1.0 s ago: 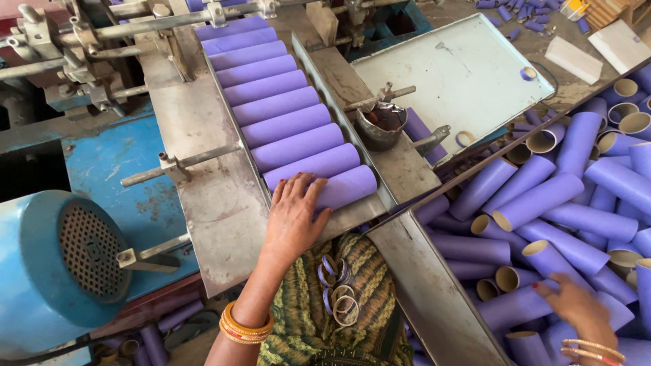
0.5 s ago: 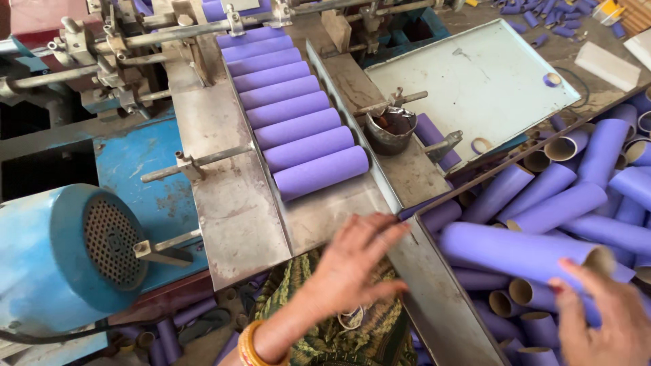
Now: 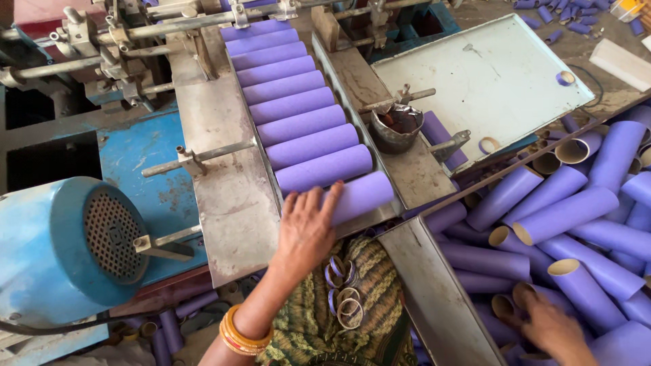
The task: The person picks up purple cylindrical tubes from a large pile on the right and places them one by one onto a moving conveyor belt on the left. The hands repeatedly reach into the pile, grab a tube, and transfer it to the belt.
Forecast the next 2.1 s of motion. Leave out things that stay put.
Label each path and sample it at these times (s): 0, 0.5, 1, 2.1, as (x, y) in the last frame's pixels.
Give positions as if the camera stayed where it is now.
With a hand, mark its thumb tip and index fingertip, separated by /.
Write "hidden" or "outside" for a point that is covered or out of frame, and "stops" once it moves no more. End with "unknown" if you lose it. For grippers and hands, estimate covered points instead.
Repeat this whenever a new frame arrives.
purple cardboard tube: (344, 200) (333, 190) (325, 166) (325, 166)
purple cardboard tube: (549, 305) (552, 291) (448, 270) (327, 186)
purple cardboard tube: (587, 295) (587, 295) (587, 295) (536, 248)
left hand: (322, 223)/(337, 182) (333, 218)/(333, 183) (407, 296)/(429, 238) (349, 233)/(349, 192)
right hand: (506, 316)/(521, 287) (541, 309)/(545, 280) (494, 299)/(497, 284) (526, 255)/(564, 221)

